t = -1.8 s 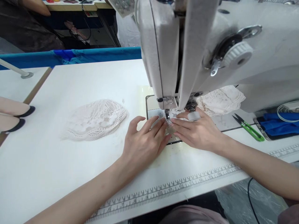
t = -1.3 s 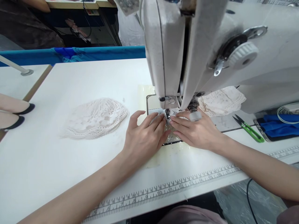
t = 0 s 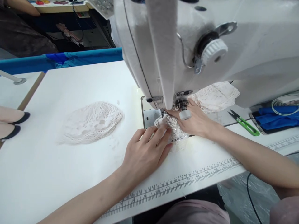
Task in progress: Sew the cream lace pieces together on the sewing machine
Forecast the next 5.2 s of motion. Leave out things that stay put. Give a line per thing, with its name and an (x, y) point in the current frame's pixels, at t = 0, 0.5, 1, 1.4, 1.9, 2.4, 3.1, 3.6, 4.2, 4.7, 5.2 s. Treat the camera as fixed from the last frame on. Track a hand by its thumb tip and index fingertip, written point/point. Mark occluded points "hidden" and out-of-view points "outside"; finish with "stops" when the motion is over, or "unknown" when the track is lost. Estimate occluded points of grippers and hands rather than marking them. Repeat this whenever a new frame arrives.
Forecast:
cream lace piece: (172, 128) (166, 127) (145, 120) (141, 119) (137, 121) (141, 121) (160, 121) (156, 122) (142, 120) (161, 121) (159, 121)
left hand: (169, 142)/(173, 131) (164, 137)/(162, 125) (168, 142)/(169, 134) (169, 139)/(165, 127) (170, 140)/(166, 125) (163, 140)/(166, 131) (167, 122)/(163, 119) (162, 121)/(163, 124) (164, 134)/(167, 130) (166, 120)/(163, 120) (163, 119)/(162, 124)
right hand: (181, 116)/(169, 114) (185, 115)/(177, 122) (176, 124)/(168, 126) (178, 124)/(169, 127) (179, 124)/(169, 125) (175, 124)/(166, 125) (168, 115)/(169, 116) (168, 117)/(168, 118) (172, 126)/(171, 130) (169, 115)/(170, 118) (168, 115)/(169, 117)

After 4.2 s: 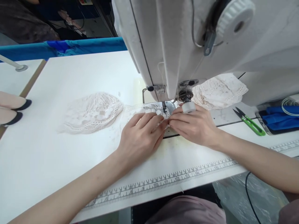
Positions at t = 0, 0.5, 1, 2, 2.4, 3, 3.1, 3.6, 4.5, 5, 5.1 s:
cream lace piece: (143, 112) (164, 115) (163, 116) (159, 119) (161, 121) (145, 114) (142, 113) (139, 111) (141, 109) stops
left hand: (165, 128)/(168, 124) (168, 114)/(164, 114) (164, 113)/(163, 118) (163, 115)/(162, 116) (168, 121)/(164, 118) (165, 129)/(169, 125) (164, 132)/(169, 125) (162, 134)/(169, 125) (162, 128)/(170, 119) (161, 131)/(169, 123) (161, 130)/(168, 121)
right hand: (173, 120)/(171, 125) (170, 109)/(172, 112) (170, 109)/(171, 111) (168, 111)/(169, 113) (169, 113)/(169, 115) (174, 122)/(172, 124) (174, 124)/(172, 126) (173, 126)/(172, 129) (174, 121)/(170, 122) stops

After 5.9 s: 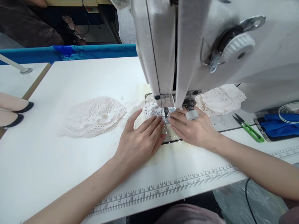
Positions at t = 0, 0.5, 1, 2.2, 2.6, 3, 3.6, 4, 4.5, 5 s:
cream lace piece: (149, 110) (147, 105) (152, 116) (94, 117) (96, 118) (92, 117) stops
cream lace piece: (220, 100) (220, 100) (220, 100) (220, 100) (220, 100) (218, 97) (210, 99) (176, 160) (158, 165) (161, 155)
left hand: (164, 134)/(170, 124) (163, 128)/(166, 117) (143, 126)/(144, 129) (83, 102)/(87, 105) (82, 106)/(90, 102) (153, 147)/(156, 142) (167, 140)/(175, 135) (167, 145)/(171, 144) (170, 143)/(161, 153) (164, 136)/(162, 135)
right hand: (174, 124)/(174, 124) (175, 123)/(176, 123) (171, 137)/(160, 125) (109, 104)/(114, 108) (127, 121)/(128, 118) (208, 117)/(200, 118) (227, 102)/(220, 105) (195, 154)/(194, 157) (170, 153)/(168, 139) (172, 138)/(170, 134)

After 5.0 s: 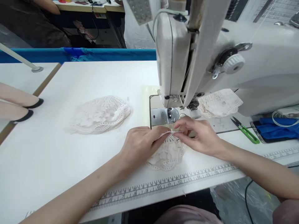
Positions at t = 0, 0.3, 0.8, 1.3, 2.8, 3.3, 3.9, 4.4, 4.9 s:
cream lace piece: (165, 151) (166, 153) (168, 155) (166, 154) (174, 146) (173, 141) (172, 139) (172, 135) (173, 133)
left hand: (168, 134)/(166, 133) (168, 135)/(168, 135) (167, 138)/(171, 138) (167, 141)/(171, 140) (173, 142)/(175, 133) (171, 138)/(172, 130) (172, 138)/(173, 126) (172, 135)/(174, 123) (172, 134)/(174, 122)
right hand: (176, 135)/(174, 132) (176, 137)/(173, 133) (178, 140)/(174, 136) (179, 138)/(174, 138) (176, 120)/(177, 118) (195, 165)/(193, 166) (178, 128)/(176, 122) (178, 125)/(176, 119) (179, 124)/(176, 117)

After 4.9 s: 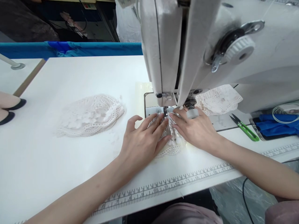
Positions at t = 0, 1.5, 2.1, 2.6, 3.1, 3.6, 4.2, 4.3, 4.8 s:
cream lace piece: (170, 133) (169, 120) (165, 127) (165, 123) (166, 119) (166, 118) (163, 118) (162, 117) (160, 112)
right hand: (176, 123)/(172, 116) (179, 116)/(179, 124) (181, 132)/(176, 137) (180, 127)/(175, 132) (179, 120)/(173, 121) (174, 115)/(173, 118) (177, 125)/(172, 129) (177, 125)/(173, 129) (176, 120)/(171, 122)

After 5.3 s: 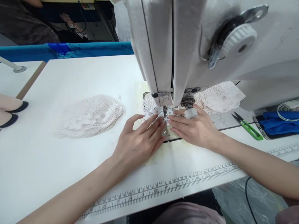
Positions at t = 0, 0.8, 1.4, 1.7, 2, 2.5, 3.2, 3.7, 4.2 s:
cream lace piece: (159, 111) (152, 106) (154, 115) (155, 122) (151, 110) (155, 133) (172, 135) (171, 134) (171, 132)
left hand: (163, 134)/(169, 124) (165, 129)/(167, 118) (159, 128)/(159, 120) (153, 124)/(162, 117) (156, 123)/(161, 110) (155, 121)/(159, 119) (168, 137)/(170, 123) (170, 137)/(171, 122) (170, 136)/(170, 121)
right hand: (172, 126)/(169, 123) (172, 122)/(172, 121) (180, 118)/(172, 121) (175, 128)/(164, 128) (170, 134)/(158, 129) (172, 131)/(167, 134) (177, 122)/(173, 120) (173, 123)/(171, 116) (174, 122)/(171, 117)

